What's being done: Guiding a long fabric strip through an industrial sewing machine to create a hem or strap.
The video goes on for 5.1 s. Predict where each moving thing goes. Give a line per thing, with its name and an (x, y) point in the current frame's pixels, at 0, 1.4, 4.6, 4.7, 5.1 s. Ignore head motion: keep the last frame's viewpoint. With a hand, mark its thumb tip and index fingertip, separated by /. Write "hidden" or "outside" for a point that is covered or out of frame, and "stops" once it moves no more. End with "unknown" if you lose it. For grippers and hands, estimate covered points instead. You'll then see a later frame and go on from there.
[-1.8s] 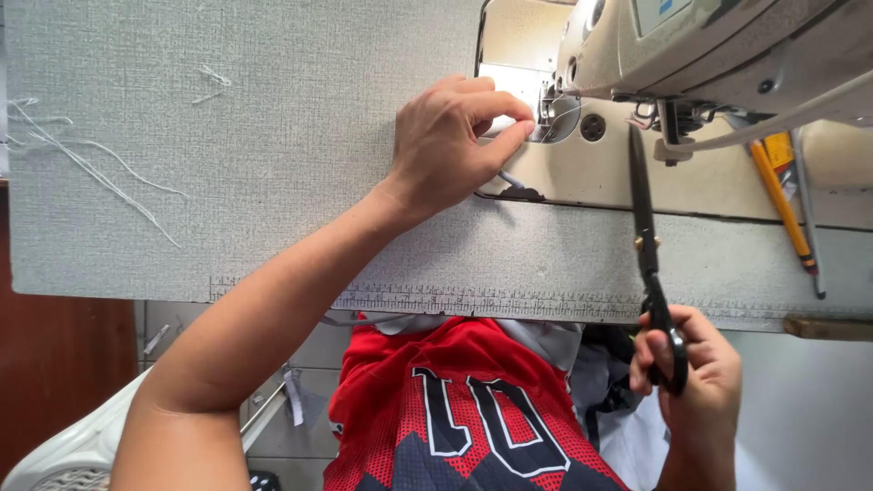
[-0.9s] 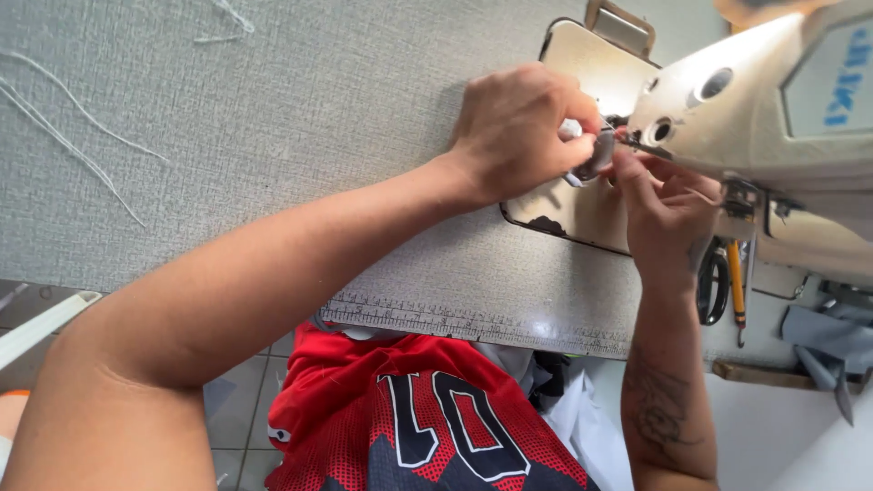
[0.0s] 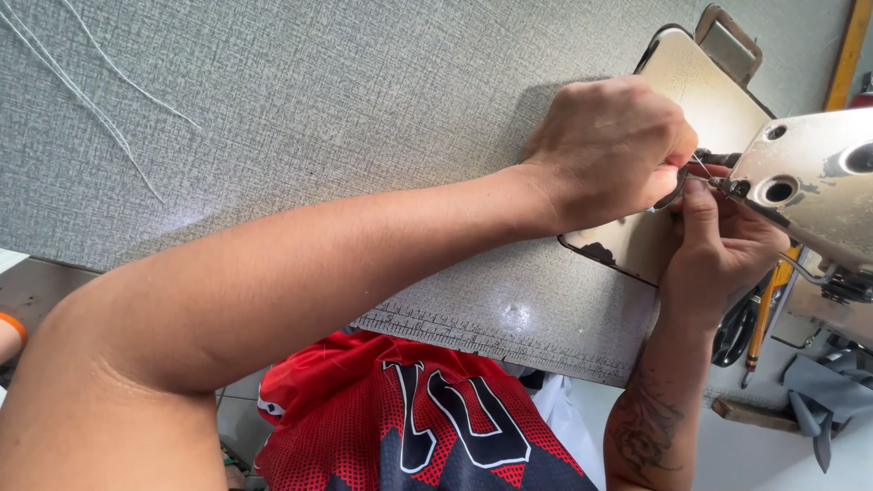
long grey fabric strip: (652, 209) (625, 222) (431, 259) (438, 281) (558, 363)
left hand: (656, 166)/(651, 177) (682, 164)/(663, 178) outside outside (612, 381)/(592, 361)

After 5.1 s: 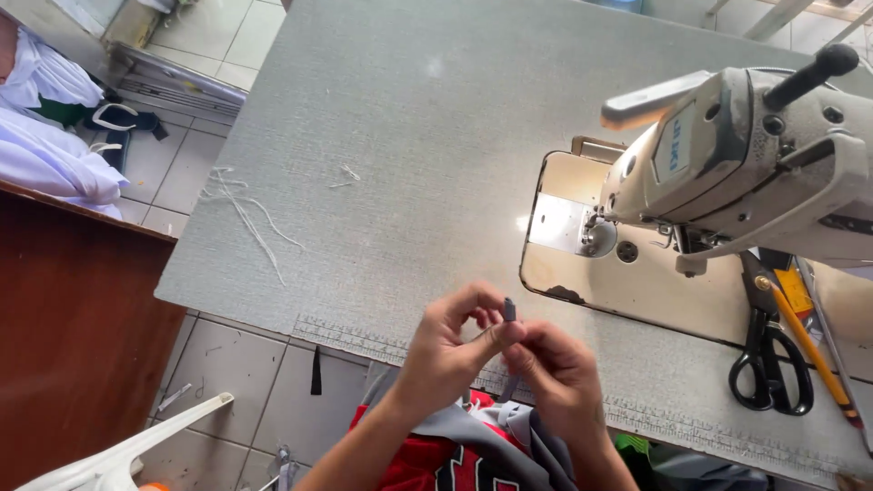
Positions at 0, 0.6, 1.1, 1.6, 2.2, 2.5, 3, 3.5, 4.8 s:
left hand: (522, 328)/(513, 323) (507, 305)/(513, 312) (492, 301)/(524, 304) (516, 327)/(530, 338) (522, 333)/(524, 339) (527, 322)/(490, 338) (522, 322)/(523, 325) (520, 311)/(518, 315) (530, 350)/(539, 310)
right hand: (510, 349)/(502, 344) (520, 355)/(502, 371) (516, 362)/(505, 357) (516, 358)/(513, 366) (518, 353)/(506, 358) (516, 356)/(501, 357) (519, 352)/(504, 362) (517, 353)/(512, 355) (516, 361)/(507, 363)

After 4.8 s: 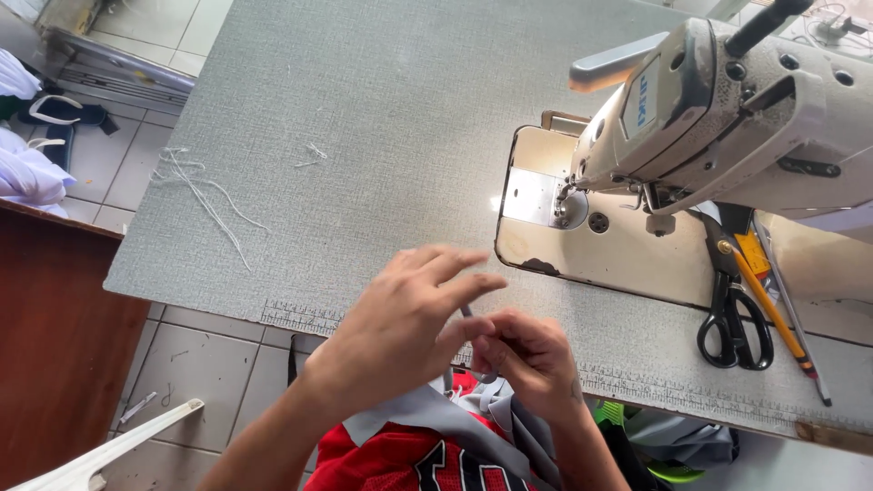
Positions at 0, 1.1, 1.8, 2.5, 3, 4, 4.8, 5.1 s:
long grey fabric strip: (471, 321) (463, 448) (523, 309) (543, 308) (548, 292) (554, 293) (554, 287) (551, 285)
left hand: (494, 325)/(502, 285) (441, 429)/(464, 431) (539, 249)/(540, 241) (553, 232)/(556, 224) (560, 223)/(555, 216) (557, 248)/(558, 223) (559, 244)/(556, 219) (550, 196)/(559, 178)
right hand: (481, 339)/(474, 342) (474, 467)/(470, 470) (515, 307)/(521, 296) (538, 297)/(548, 272) (540, 298)/(556, 261) (547, 287)/(564, 240) (549, 275)/(566, 234) (547, 273)/(562, 234)

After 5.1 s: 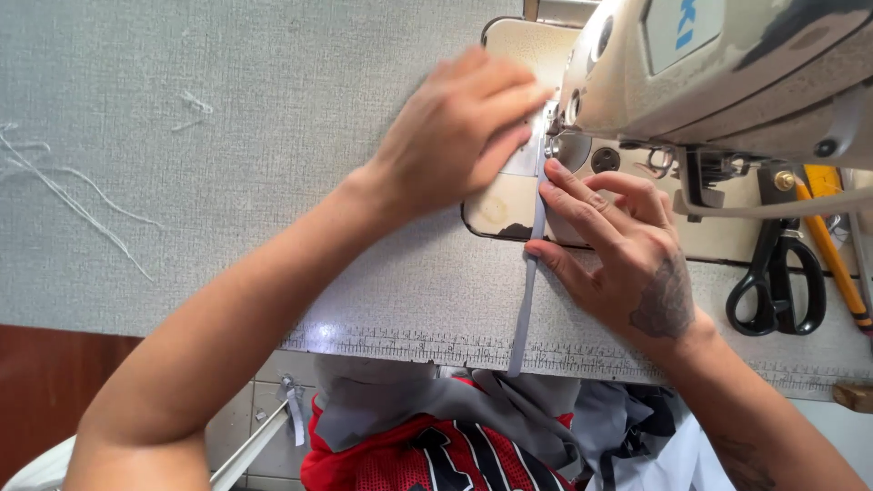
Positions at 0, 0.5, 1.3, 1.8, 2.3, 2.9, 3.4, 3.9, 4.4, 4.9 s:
long grey fabric strip: (532, 259) (530, 251) (531, 255) (528, 262) (493, 297) (530, 305) (532, 292) (541, 288) (533, 268) (535, 259)
left hand: (529, 129)/(542, 101) (550, 110)/(528, 117) (548, 107)/(532, 116) (573, 306)/(505, 261) (501, 272)/(477, 248) (527, 238)/(534, 243) (532, 250)/(562, 251) (531, 263)/(564, 264) (517, 293)/(515, 300) (528, 265)/(541, 241)
right hand: (527, 241)/(546, 187) (525, 242)/(544, 188) (524, 245)/(544, 185) (537, 238)/(535, 188) (519, 207)/(505, 212) (551, 247)/(525, 249) (543, 190)/(545, 181) (549, 199)/(548, 215) (528, 255)/(534, 252) (522, 311)/(531, 301)

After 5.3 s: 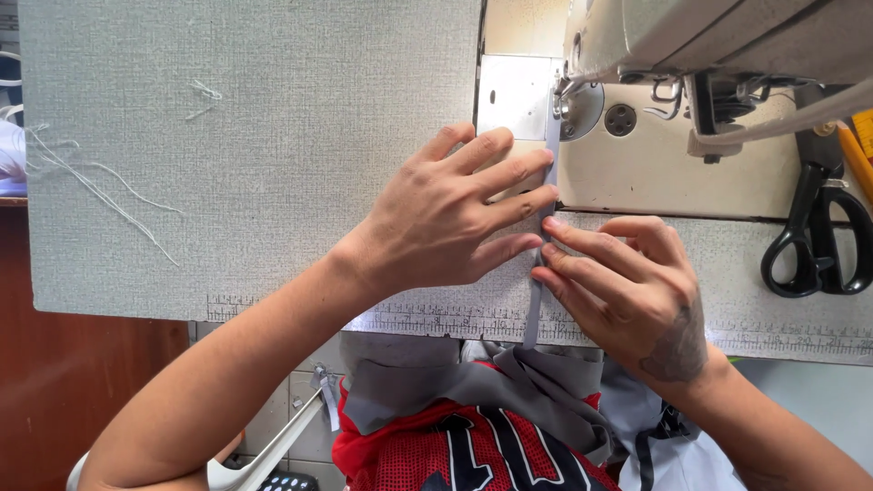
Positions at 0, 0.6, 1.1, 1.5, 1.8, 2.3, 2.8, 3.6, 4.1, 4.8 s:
long grey fabric strip: (547, 207) (545, 191) (513, 238) (536, 241) (547, 226) (546, 200) (538, 221) (550, 194) (552, 184) (555, 171)
left hand: (543, 238)/(551, 192) (588, 304)/(522, 253) (526, 282)/(502, 228) (528, 274)/(530, 258) (543, 289)/(547, 270) (526, 292)/(530, 285) (535, 287)/(516, 303) (526, 266)/(554, 230) (539, 295)/(555, 239) (548, 223)/(551, 153)
right hand: (538, 266)/(544, 256) (551, 197)/(545, 185) (514, 236)/(516, 230) (530, 230)/(528, 227) (560, 163)/(547, 175) (529, 276)/(520, 258) (525, 188)/(544, 176) (529, 308)/(531, 297) (536, 318)/(546, 312) (543, 230)/(549, 221)

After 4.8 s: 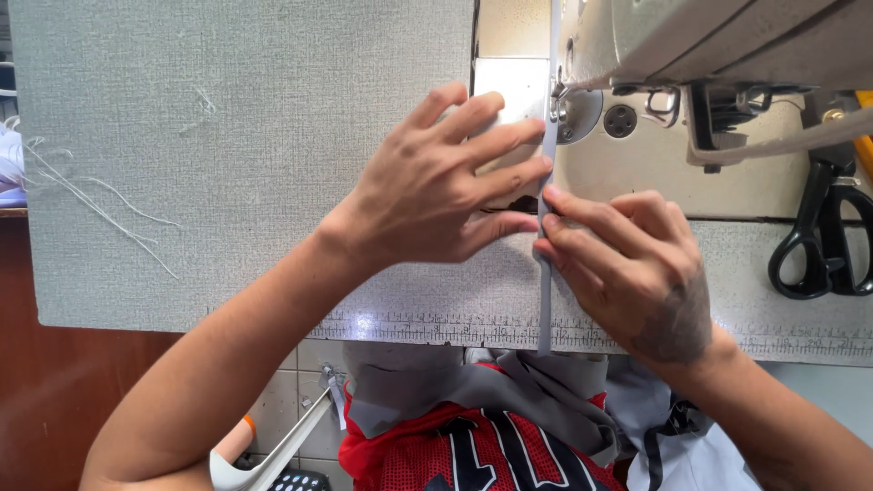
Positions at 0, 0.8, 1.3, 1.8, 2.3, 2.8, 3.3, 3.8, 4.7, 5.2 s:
long grey fabric strip: (548, 177) (469, 255) (524, 223) (511, 240) (533, 219) (538, 216) (542, 232) (544, 218) (539, 240) (512, 238)
left hand: (542, 231)/(545, 159) outside/(455, 445) (507, 286)/(450, 212) (498, 267)/(491, 266) (533, 295)/(524, 286) (530, 293)/(521, 302) (512, 293)/(522, 284) (537, 269)/(546, 234) (565, 277)/(534, 226) unknown
right hand: (538, 238)/(544, 228) (516, 188)/(522, 186) (509, 206)/(530, 215) (522, 215)/(522, 218) (532, 152)/(542, 157) (547, 267)/(532, 261) (530, 306)/(538, 293) (532, 313)/(538, 301) (548, 202)/(551, 202) (531, 211)/(522, 209)

